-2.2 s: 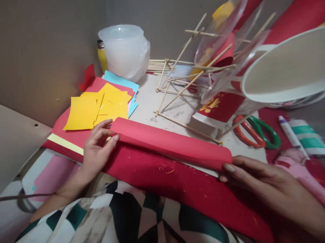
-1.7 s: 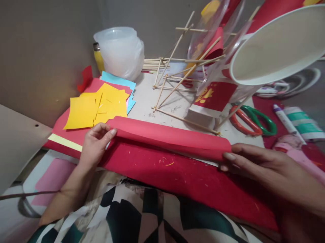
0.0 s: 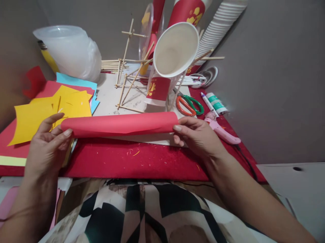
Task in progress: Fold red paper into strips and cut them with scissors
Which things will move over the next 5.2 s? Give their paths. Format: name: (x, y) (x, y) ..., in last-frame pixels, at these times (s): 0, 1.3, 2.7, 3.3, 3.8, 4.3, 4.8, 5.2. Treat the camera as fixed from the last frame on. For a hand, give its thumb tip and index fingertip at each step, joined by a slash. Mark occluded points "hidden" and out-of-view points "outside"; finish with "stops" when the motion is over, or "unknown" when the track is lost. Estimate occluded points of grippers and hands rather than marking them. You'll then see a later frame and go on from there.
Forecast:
red paper sheet: (122, 125) (112, 135) (113, 124) (116, 124) stops
left hand: (77, 135)/(63, 115) (41, 143)/(33, 139) unknown
right hand: (172, 128)/(174, 128) (167, 155)/(162, 159) (152, 130)/(156, 130) (153, 132)/(159, 131) (152, 135)/(157, 133) stops

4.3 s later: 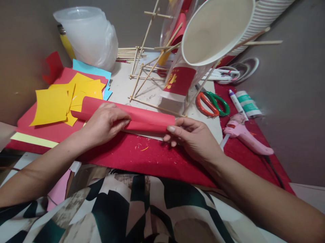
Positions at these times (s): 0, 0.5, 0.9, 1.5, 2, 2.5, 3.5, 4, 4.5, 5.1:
left hand: (127, 120)/(129, 126) (128, 120)/(126, 124) (129, 119)/(124, 120) (84, 109)/(64, 90) (80, 106)/(74, 96) (81, 109)/(76, 98) (78, 111)/(73, 96) (79, 111)/(74, 97) (81, 115)/(77, 101) (79, 114)/(76, 101)
right hand: (166, 128)/(171, 130) (164, 129)/(170, 132) (164, 128)/(170, 131) (168, 126)/(175, 128) (167, 126)/(174, 128) (167, 126)/(174, 128) (169, 122)/(176, 125) (169, 123)/(176, 125) (166, 124)/(174, 128) (166, 124)/(174, 127)

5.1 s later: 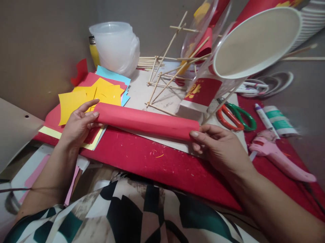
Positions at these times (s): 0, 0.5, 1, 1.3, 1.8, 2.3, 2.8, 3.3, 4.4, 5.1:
red paper sheet: (145, 122) (146, 121) (145, 121) (145, 121) (144, 120) (144, 120) (143, 132) (145, 129) (138, 133) (134, 136)
left hand: (102, 114)/(99, 101) (101, 114)/(99, 100) (101, 114)/(98, 100) (101, 114)/(98, 100) (99, 113)/(98, 100) (99, 116)/(99, 100) (98, 109)/(97, 101) (105, 112)/(102, 103) (98, 110)/(88, 99) (138, 179)/(147, 171)
right hand: (189, 132)/(196, 136) (192, 133)/(196, 136) (191, 133)/(196, 136) (190, 134)/(195, 136) (190, 135)/(195, 137) (192, 132)/(193, 136) (202, 128)/(203, 131) (207, 124)/(212, 130) (187, 155)/(170, 141) (184, 165)/(175, 145)

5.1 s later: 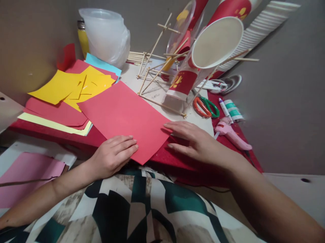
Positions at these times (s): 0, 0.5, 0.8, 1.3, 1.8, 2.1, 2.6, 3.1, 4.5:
red paper sheet: (126, 120) (136, 140) (140, 143) (140, 126) (139, 121) (136, 119) (135, 119) (135, 121) (136, 125)
left hand: (131, 157)/(139, 149) (117, 178)/(128, 164) (116, 179)/(128, 164) (119, 147)/(122, 149) (117, 145)/(116, 139) (117, 142)/(109, 120) unknown
right hand: (169, 144)/(162, 128) (171, 142)/(160, 125) (175, 141)/(161, 135) (174, 143)/(163, 134) (168, 133)/(166, 130) (166, 127)/(164, 113) (164, 125)/(170, 100) (163, 127)/(167, 106) (172, 131)/(177, 111)

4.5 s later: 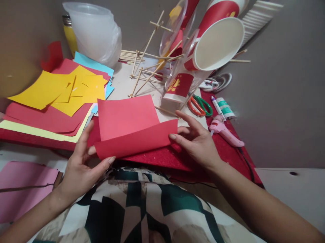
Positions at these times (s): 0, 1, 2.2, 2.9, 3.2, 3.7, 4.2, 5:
right hand: (169, 134)/(173, 112) (166, 134)/(166, 121) (163, 135)/(158, 128) (162, 137)/(158, 124) (160, 137)/(157, 125) (160, 137)/(157, 124) (158, 137)/(155, 124) (157, 136)/(155, 123)

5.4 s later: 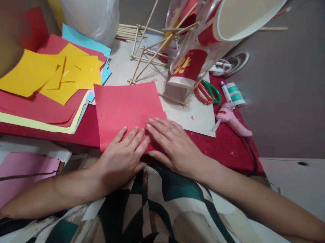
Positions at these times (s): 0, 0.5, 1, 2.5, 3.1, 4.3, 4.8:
red paper sheet: (129, 114) (131, 113) (131, 113) (133, 118) (132, 121) (141, 115) (138, 116)
left hand: (145, 160)/(148, 137) (139, 158)/(142, 134) (138, 163)/(142, 137) (107, 154)/(108, 133) (99, 154)/(113, 146) (109, 115)/(101, 90) (110, 114)/(107, 94)
right hand: (149, 151)/(145, 127) (145, 155)/(144, 129) (143, 156)/(140, 130) (169, 143)/(162, 124) (172, 131)/(159, 123) (167, 118)/(178, 91) (155, 114)/(156, 98)

